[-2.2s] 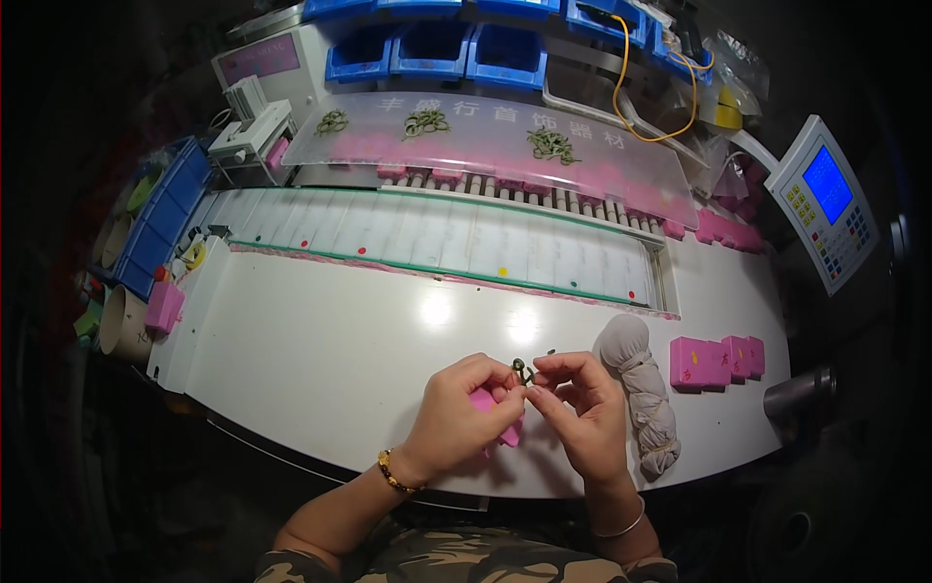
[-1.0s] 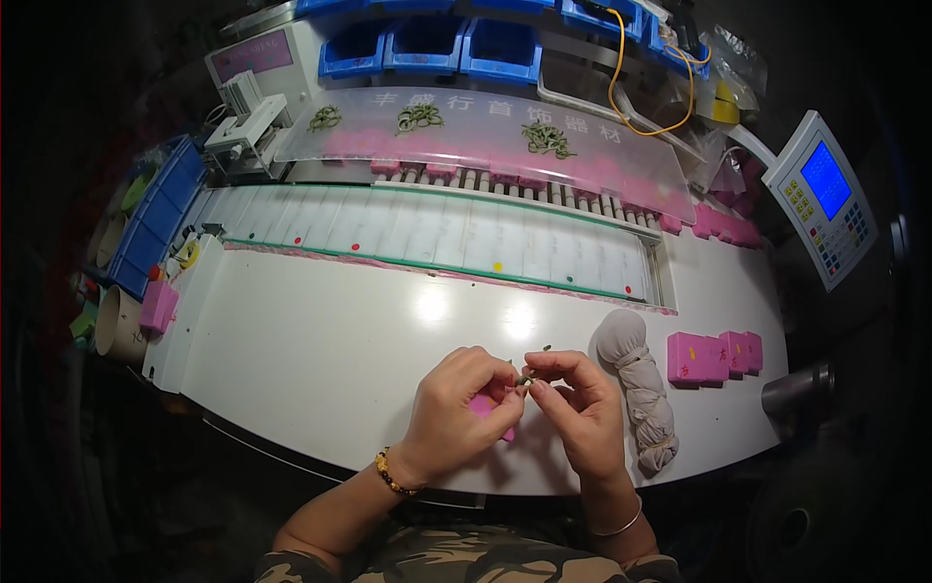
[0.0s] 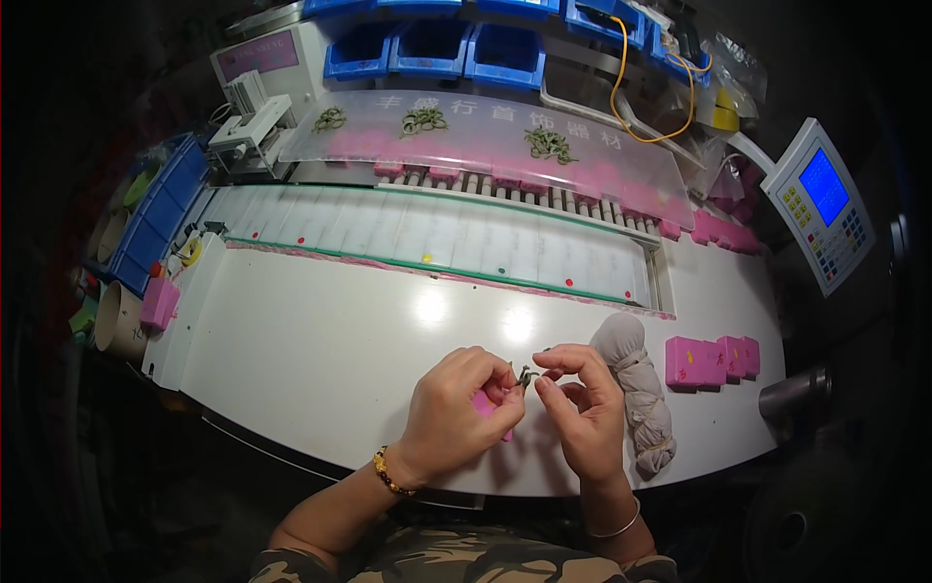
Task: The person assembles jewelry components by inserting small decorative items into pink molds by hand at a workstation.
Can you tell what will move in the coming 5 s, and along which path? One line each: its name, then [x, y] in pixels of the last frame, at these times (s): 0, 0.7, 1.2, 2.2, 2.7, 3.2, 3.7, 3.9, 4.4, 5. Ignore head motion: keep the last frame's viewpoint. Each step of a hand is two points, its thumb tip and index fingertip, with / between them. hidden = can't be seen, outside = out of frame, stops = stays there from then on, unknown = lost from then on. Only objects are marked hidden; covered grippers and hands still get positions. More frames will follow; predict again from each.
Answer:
pink rubber mold: [491, 411] [501, 435] [483, 444] [469, 423] [447, 392] [633, 345] [527, 341] [525, 352] [528, 371] [452, 318]
gray cloth powder bag: [635, 391] [635, 391] [635, 391] [635, 391] [635, 391] [635, 391] [635, 391] [620, 359] [584, 353] [619, 361]
left hand: [514, 394]/[505, 389] [522, 390]/[522, 404] [524, 394]/[531, 408] [515, 359]/[525, 370] [468, 323]/[481, 334] [501, 311]/[534, 340] [478, 275]/[520, 311] [489, 285]/[532, 322] [490, 307]/[508, 322] [425, 268]/[485, 291]
right hand: [540, 382]/[539, 359] [550, 378]/[535, 354] [538, 385]/[526, 353] [591, 167]/[599, 157] [595, 231]/[589, 227] [541, 389]/[532, 359] [599, 386]/[602, 342] [625, 388]/[632, 328] [614, 387]/[581, 343] [630, 396]/[629, 341]

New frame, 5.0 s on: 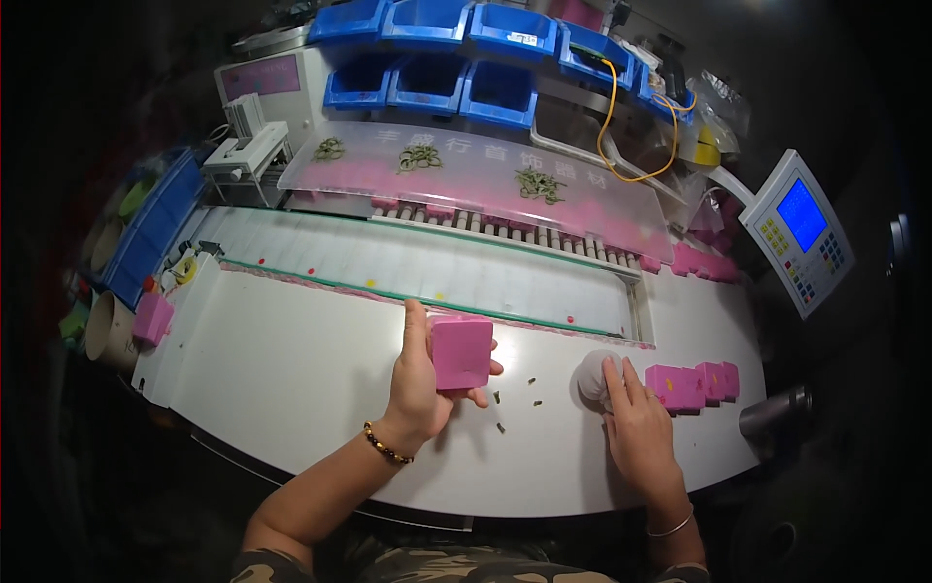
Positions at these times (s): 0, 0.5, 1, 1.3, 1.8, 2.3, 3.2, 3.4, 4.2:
pink rubber mold: [460, 353] [535, 376] [527, 389] [525, 390] [343, 244] [428, 221] stops
gray cloth powder bag: [600, 388] [624, 414] [624, 414] [624, 414] [601, 388] [596, 386] [714, 403] [715, 404] [493, 403]
pink mold with yellow mark: [666, 386] [666, 386] [666, 386] [666, 386] [666, 386] [666, 386] [640, 374] [633, 365] hidden
pink mold with red character: [690, 388] [690, 388] [690, 388] [690, 388] [690, 388] [690, 388] hidden hidden [307, 356]
pink mold with red and yellow marks: [712, 380] [712, 380] [712, 380] [712, 380] [712, 380] [712, 380] [680, 387] [672, 381] [366, 374]
pink mold with blue inserts: [730, 380] [730, 380] [730, 380] [730, 380] [730, 380] [730, 380] [705, 378] [704, 378] [418, 382]
left hand: [418, 300]/[474, 323] [499, 379]/[505, 358] [495, 375]/[508, 366] [505, 416]/[522, 385] [366, 261]/[340, 243] [424, 289]/[407, 253] [671, 411]/[684, 365] [664, 405]/[676, 356] [322, 341]/[329, 291]
right hand: [611, 420]/[609, 369] [511, 414]/[531, 364] [542, 387]/[544, 373] [555, 371]/[532, 350] [591, 412]/[613, 369] [587, 418]/[614, 372] [712, 383]/[720, 375] [709, 385]/[718, 379] [459, 418]/[459, 389]

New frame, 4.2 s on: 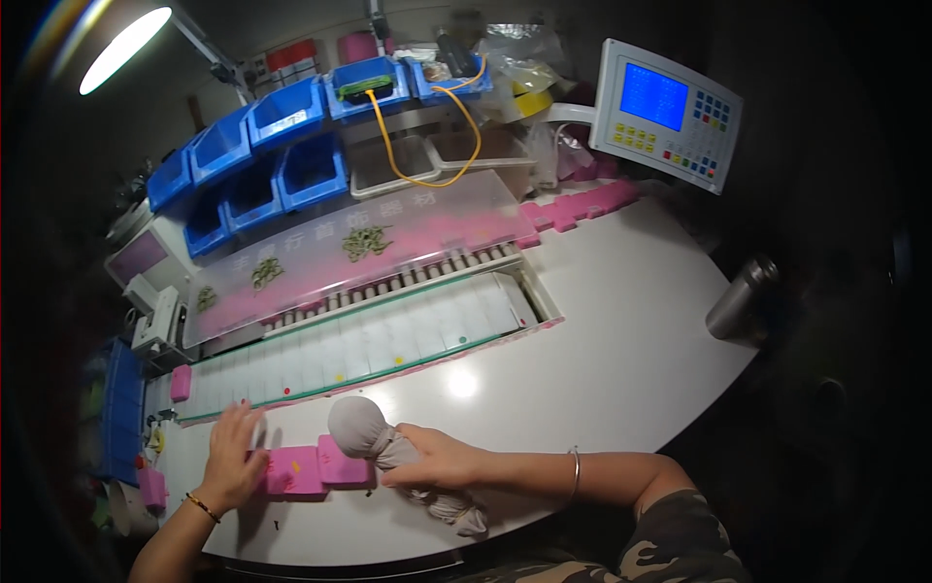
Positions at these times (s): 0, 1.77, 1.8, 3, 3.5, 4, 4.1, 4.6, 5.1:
gray cloth powder bag: [396, 456] hidden hidden [467, 449] stops
pink mold with red character: [261, 472] [231, 478] stops
pink mold with red and yellow marks: [296, 471] hidden hidden hidden hidden [263, 482] stops
pink mold with blue inserts: [344, 459] hidden hidden hidden [316, 475] stops
row of pink molds: [561, 211] [535, 213] [533, 213] [559, 292] [522, 364] [466, 386] stops
left hand: [267, 456]/[255, 414] [468, 260]/[464, 223] [468, 259]/[467, 221] [505, 339]/[505, 298] [423, 428]/[432, 385] [315, 337]/[285, 309] [320, 325]/[289, 303] [319, 282]/[308, 271] [217, 328]/[210, 328]
right hand: [384, 477]/[384, 449] [618, 177]/[633, 173] [616, 176]/[631, 171] [655, 246]/[662, 244] [645, 299]/[656, 284] [479, 299]/[486, 246] [435, 303]/[445, 250] [394, 269]/[397, 244] [400, 262]/[408, 240]

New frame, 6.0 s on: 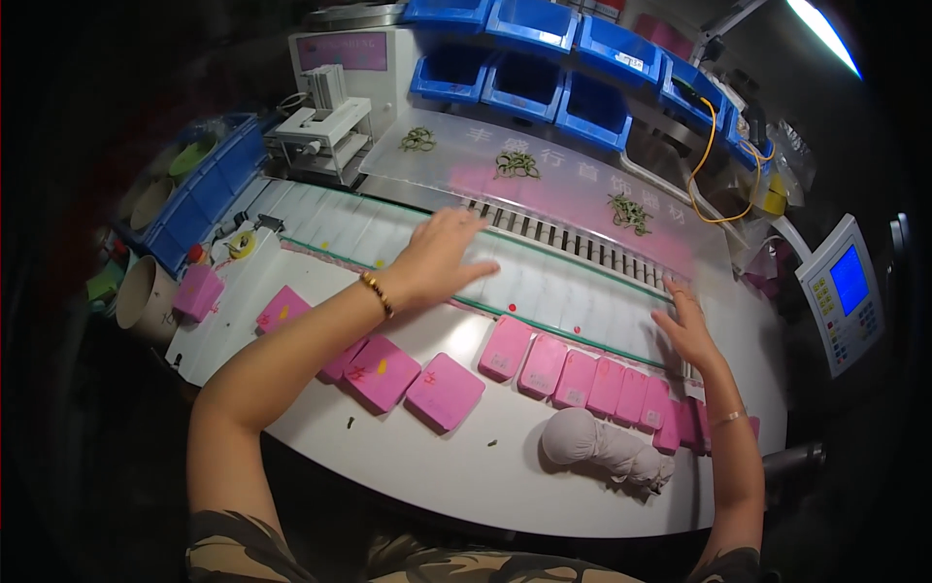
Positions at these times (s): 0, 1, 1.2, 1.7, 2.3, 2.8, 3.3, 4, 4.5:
pink mold with blue inserts: [444, 392] [515, 481] [513, 489] [507, 475] [505, 476] [502, 481] [501, 480] [508, 469] [511, 462]
dark green wax ring cluster: hidden hidden hidden [518, 499] [521, 497] hidden hidden hidden [509, 467]
left hand: [483, 262]/[474, 210] [495, 494]/[512, 468] [511, 496]/[529, 467] [495, 424]/[504, 426] [477, 440]/[488, 422] [497, 513]/[507, 486] [488, 482]/[467, 465] [511, 445]/[512, 432] [505, 425]/[510, 426]
right hand: [655, 315]/[665, 283] [543, 500]/[552, 491] [531, 503]/[529, 486] [533, 521]/[530, 510] [519, 508]/[548, 502] [517, 481]/[518, 466] [498, 475]/[498, 450] [518, 469]/[534, 443] [518, 457]/[524, 440]

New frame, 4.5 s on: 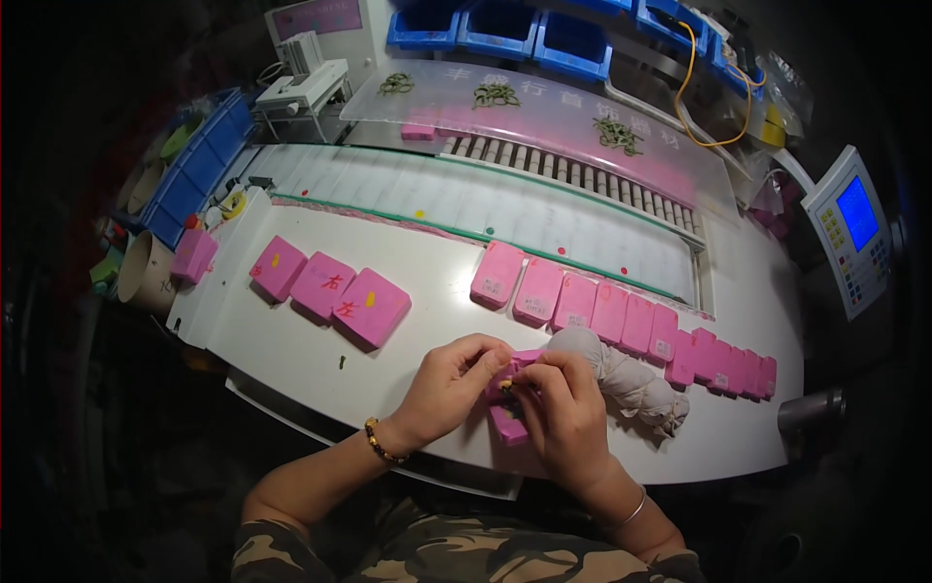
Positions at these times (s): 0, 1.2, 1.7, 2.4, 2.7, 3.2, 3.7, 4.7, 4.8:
dark green wax ring cluster: [510, 401] [567, 375] [579, 316] [571, 296] [584, 306] [589, 313] [586, 315] [595, 320] [595, 320]
left hand: [503, 355]/[511, 358] [518, 400]/[512, 380] [564, 347]/[574, 324] [562, 306]/[572, 284] [576, 323]/[583, 305] [580, 328]/[589, 317] [582, 333]/[592, 328] [586, 338]/[593, 337] [586, 339]/[592, 339]
right hand: [520, 391]/[524, 368] [574, 400]/[582, 400] [592, 345]/[598, 342] [607, 321]/[620, 294] [598, 324]/[606, 286] [595, 327]/[598, 299] stops

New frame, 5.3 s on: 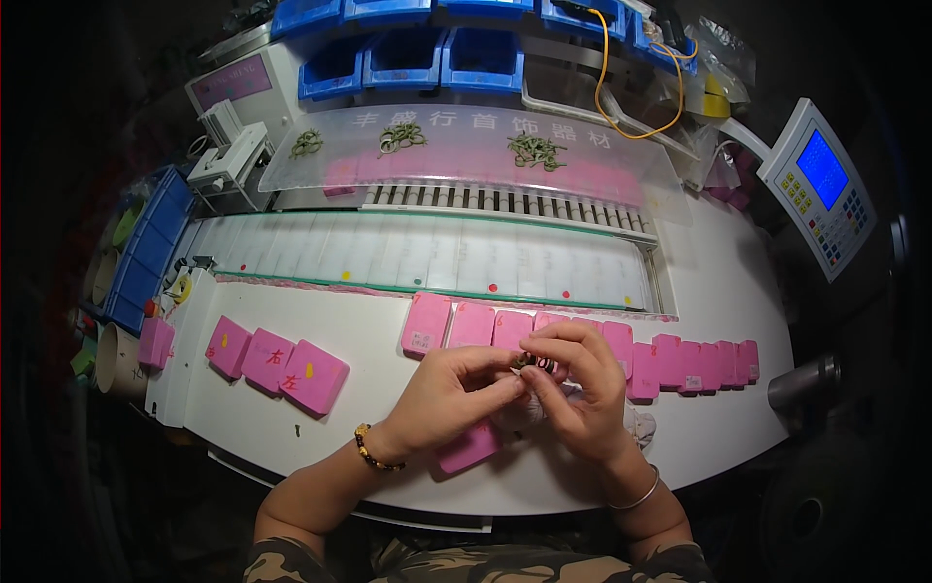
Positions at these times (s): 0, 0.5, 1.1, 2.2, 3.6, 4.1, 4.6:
dark green wax ring cluster: [532, 361] [535, 366] [530, 349] [524, 347] [531, 351] [546, 342] [537, 365]
left hand: [518, 383]/[531, 371] [518, 386]/[532, 373] [512, 375]/[504, 333] [511, 370]/[485, 335] [510, 372]/[492, 338] [512, 376]/[517, 370] [512, 379]/[516, 387]
right hand: [530, 372]/[531, 345] [531, 370]/[534, 349] [565, 342]/[556, 309] [548, 353]/[541, 321] [531, 368]/[536, 343] [546, 352]/[551, 338] [530, 377]/[542, 349]

